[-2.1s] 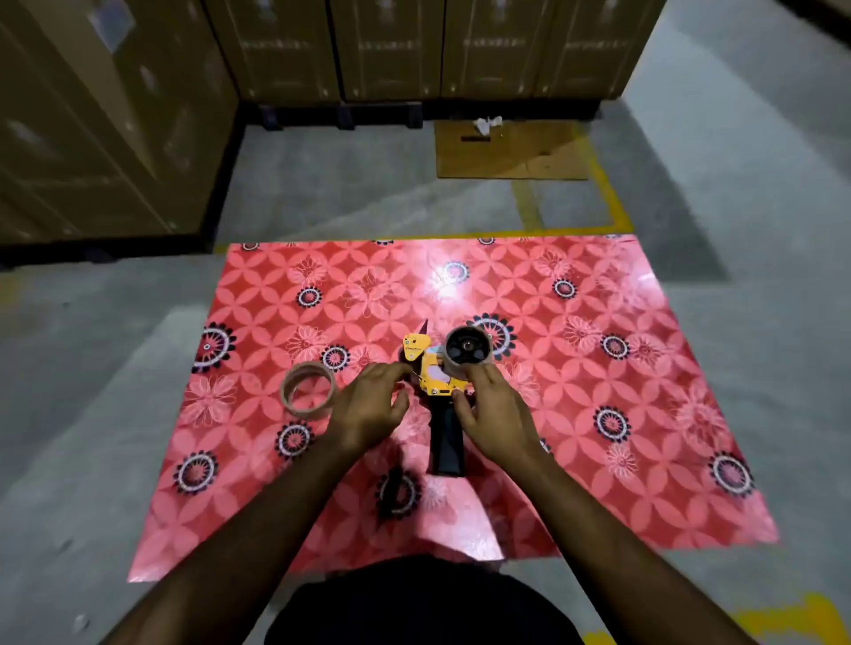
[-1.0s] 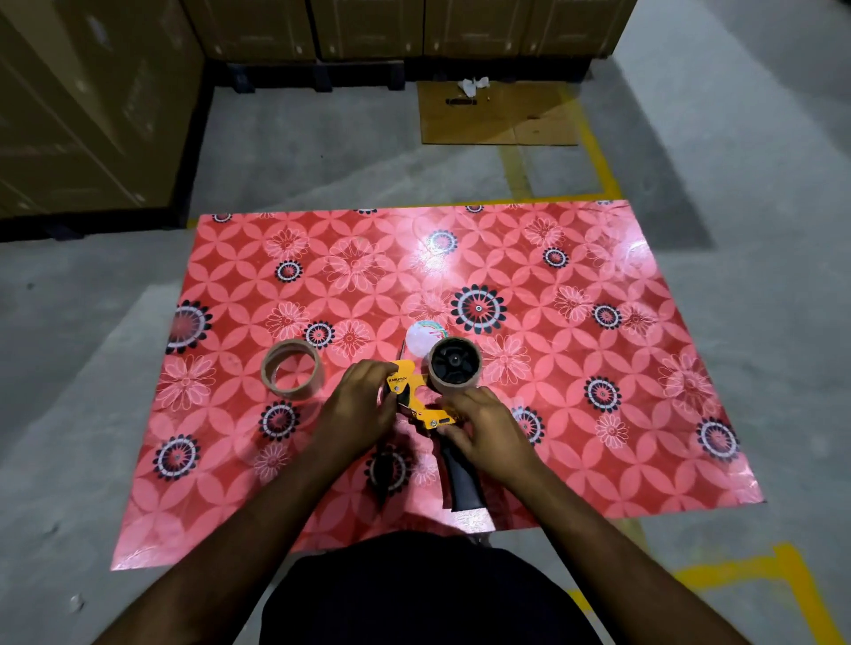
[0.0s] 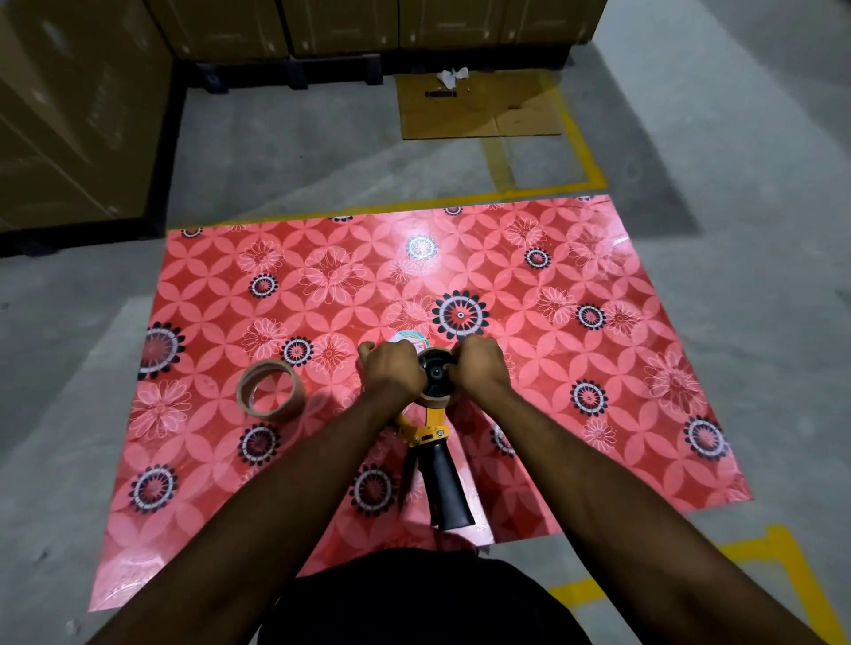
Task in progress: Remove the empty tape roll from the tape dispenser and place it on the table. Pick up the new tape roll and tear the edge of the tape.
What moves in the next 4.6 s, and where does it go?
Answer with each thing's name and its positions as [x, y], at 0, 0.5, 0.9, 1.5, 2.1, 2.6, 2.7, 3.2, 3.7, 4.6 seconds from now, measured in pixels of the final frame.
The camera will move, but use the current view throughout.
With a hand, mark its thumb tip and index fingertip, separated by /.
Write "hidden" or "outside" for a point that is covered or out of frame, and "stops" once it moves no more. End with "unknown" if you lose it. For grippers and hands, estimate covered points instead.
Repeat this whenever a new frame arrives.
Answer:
empty cardboard tape roll: [436, 376] [436, 378] [436, 375] [434, 371] [486, 341] [557, 347] stops
clear packing tape roll: [270, 390] [270, 390] [270, 390] [270, 390] [270, 390] [270, 390] [270, 390] [270, 390] [270, 390] [320, 368]
left hand: [412, 364]/[410, 366] [413, 372]/[402, 378] [413, 368]/[406, 369] [417, 359]/[402, 367] [459, 375]/[465, 326] [536, 376]/[532, 323] [534, 377]/[531, 326] [443, 398]/[438, 360] [267, 458]/[262, 425] [297, 411]/[295, 395]
right hand: [456, 369]/[457, 367] [454, 374]/[462, 376] [466, 366]/[466, 359] [455, 361]/[464, 353] [504, 339]/[504, 329] [564, 377]/[581, 341] [567, 374]/[580, 342] [483, 380]/[477, 354] [315, 434]/[305, 402] [318, 389]/[335, 345]

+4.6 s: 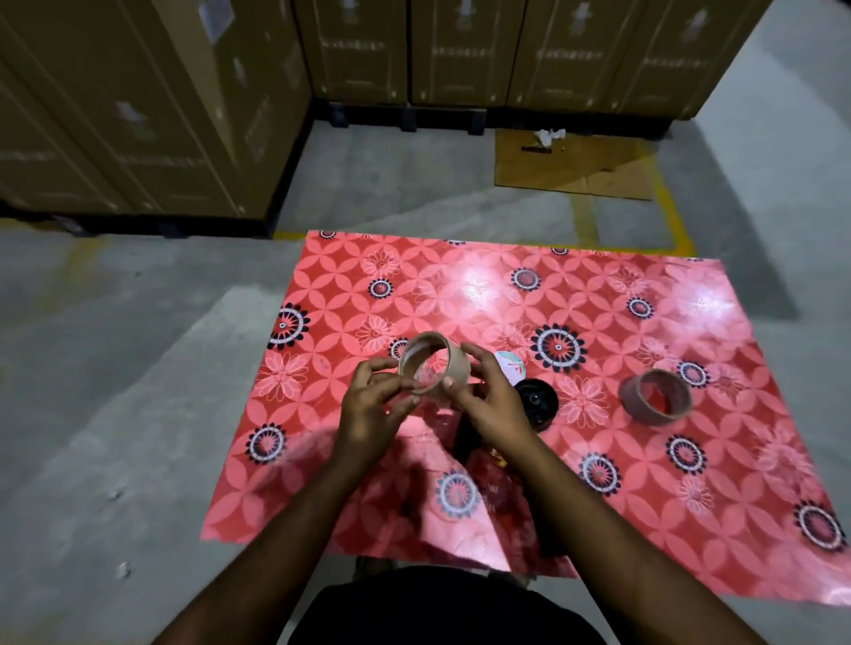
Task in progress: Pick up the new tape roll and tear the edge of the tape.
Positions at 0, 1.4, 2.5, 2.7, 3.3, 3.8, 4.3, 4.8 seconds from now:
clear packing tape roll: [433, 366] [490, 355] [473, 338] [477, 343] [489, 350] stops
left hand: [413, 398]/[416, 383] [492, 374]/[497, 351] [470, 326]/[480, 327] [480, 343]/[487, 328] [494, 352]/[497, 338] [483, 345]/[457, 324] [482, 340]/[480, 317] [492, 363]/[478, 319]
right hand: [442, 381]/[459, 346] [503, 353]/[510, 370] [486, 347]/[485, 326] [496, 338]/[492, 335] [507, 337]/[500, 350] [497, 350]/[493, 329] [498, 351]/[492, 325] [503, 328]/[499, 350]

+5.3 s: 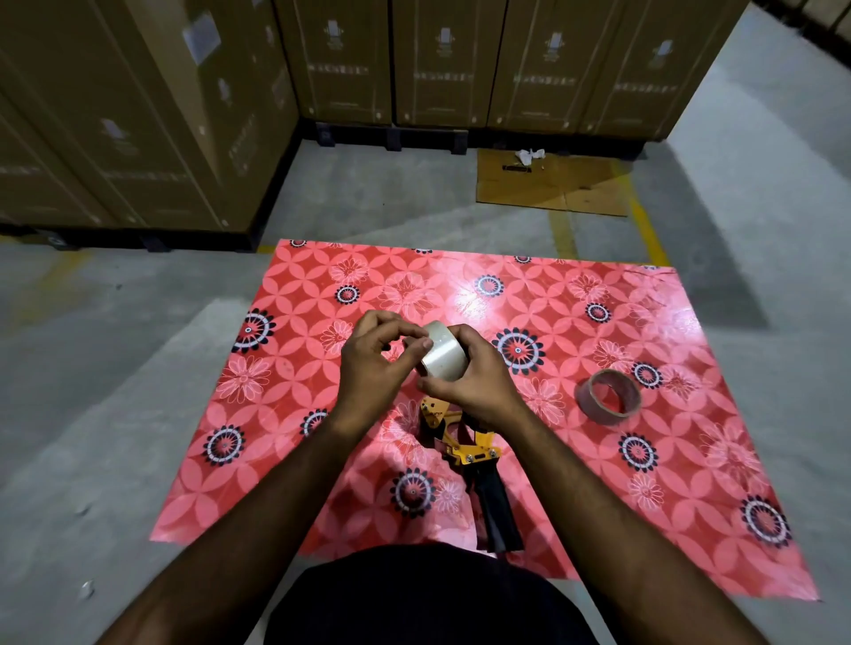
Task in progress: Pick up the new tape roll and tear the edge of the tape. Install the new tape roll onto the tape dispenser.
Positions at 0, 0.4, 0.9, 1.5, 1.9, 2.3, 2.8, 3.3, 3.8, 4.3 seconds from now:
clear packing tape roll: [441, 352] [440, 361] [444, 365] [445, 370] [443, 370] [443, 367] [454, 349] [462, 364] [470, 377] [488, 380]
left hand: [424, 340]/[423, 334] [413, 340]/[408, 344] [427, 344]/[428, 331] [406, 358]/[421, 341] [412, 334]/[417, 338] [399, 334]/[403, 343] [414, 361]/[421, 368] [416, 371]/[421, 376] [414, 394]/[419, 401] [464, 405]/[482, 345]
right hand: [419, 378]/[434, 339] [426, 390]/[436, 348] [429, 393]/[436, 352] [453, 371]/[440, 332] [452, 345]/[438, 344] [441, 363]/[452, 332] [492, 346]/[483, 326] [473, 373]/[480, 337] [494, 382]/[482, 351] [504, 371]/[498, 352]

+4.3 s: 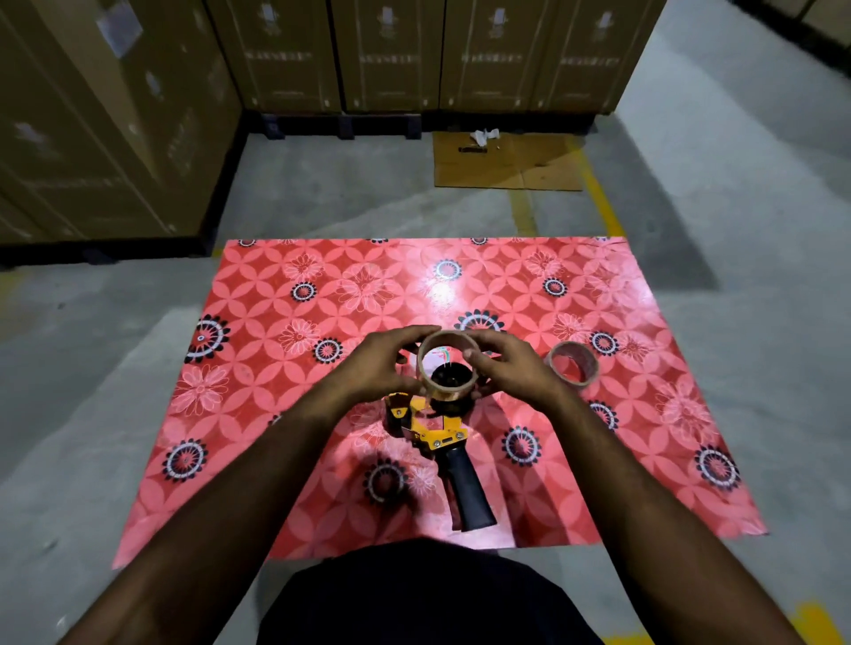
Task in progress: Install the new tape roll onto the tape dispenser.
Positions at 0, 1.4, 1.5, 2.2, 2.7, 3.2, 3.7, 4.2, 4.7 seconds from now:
yellow and black tape dispenser: [440, 436] [440, 436] [440, 436] [440, 436] [440, 436] [440, 435] [440, 427] stops
left hand: [426, 391]/[439, 330] [434, 399]/[436, 343] [438, 398]/[439, 337] [457, 410]/[447, 347] [439, 384]/[434, 346] [425, 402]/[425, 346] [431, 397]/[429, 341] [428, 387]/[431, 337] [426, 405]/[425, 337]
right hand: [463, 354]/[455, 335] [452, 400]/[454, 347] [453, 400]/[453, 343] [458, 397]/[460, 344] [451, 403]/[466, 341] [452, 400]/[461, 346] [451, 396]/[457, 343] [452, 387]/[455, 348] [452, 393]/[456, 354]

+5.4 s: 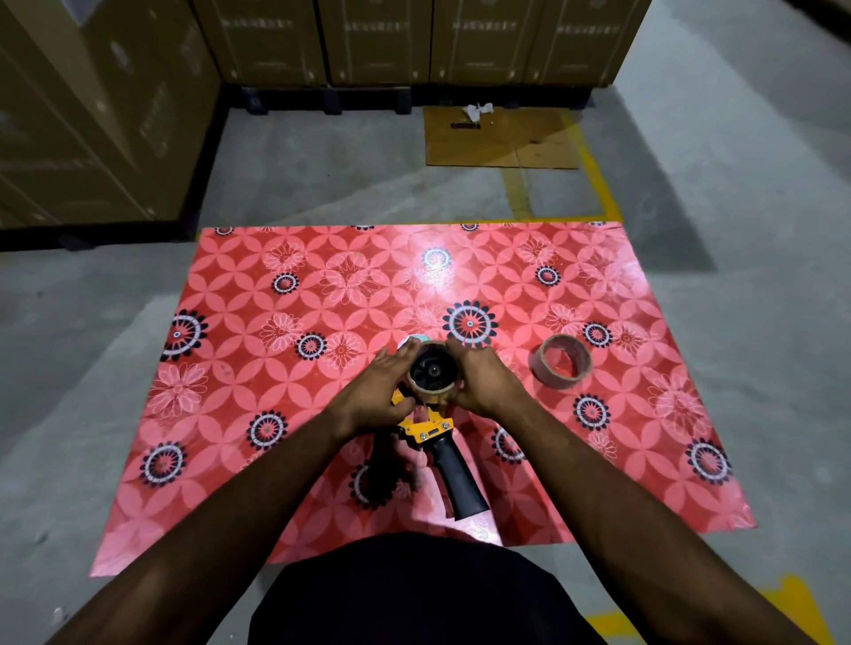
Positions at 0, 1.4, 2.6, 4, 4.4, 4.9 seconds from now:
yellow and black tape dispenser: [427, 428] [430, 422] [432, 431] [416, 415] stops
left hand: [414, 399]/[417, 339] [429, 405]/[413, 352] [430, 407]/[407, 401] [409, 385]/[406, 383] [416, 386]/[411, 355] [398, 390]/[399, 397]
right hand: [436, 393]/[441, 355] [456, 417]/[450, 344] [444, 399]/[437, 378] [446, 398]/[449, 389] [438, 390]/[451, 384] [453, 410]/[439, 380]

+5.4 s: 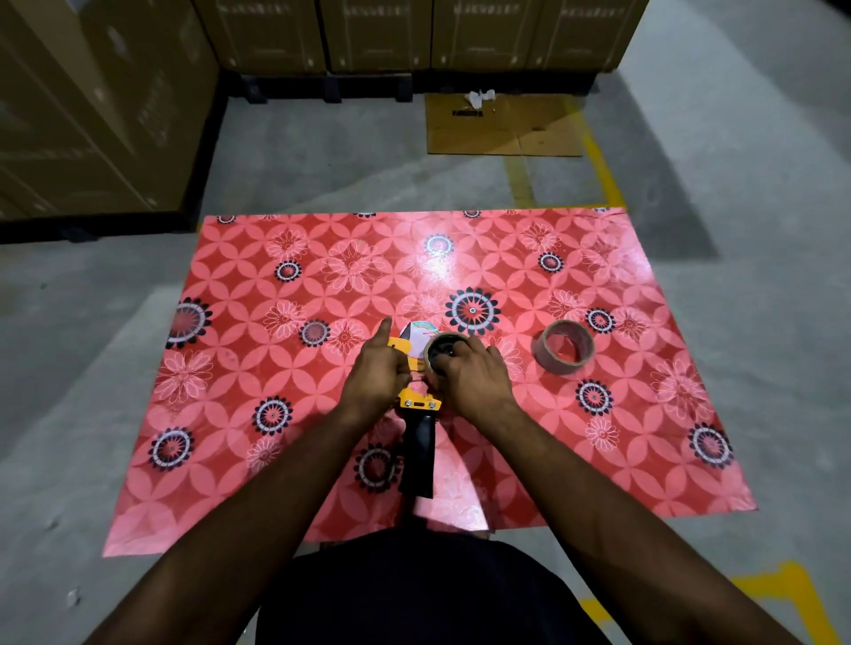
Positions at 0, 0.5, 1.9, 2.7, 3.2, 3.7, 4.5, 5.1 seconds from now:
left hand: [402, 379]/[400, 388] [400, 378]/[396, 388] [385, 387]/[385, 391] [381, 391]/[379, 395] [379, 391]/[367, 398] [369, 408]/[373, 410] stops
right hand: [432, 374]/[440, 361] [426, 372]/[444, 360] [459, 385]/[432, 346] [451, 380]/[425, 346] [425, 367]/[432, 326] [423, 375]/[427, 332] [424, 369]/[423, 345] [416, 439]/[418, 386]

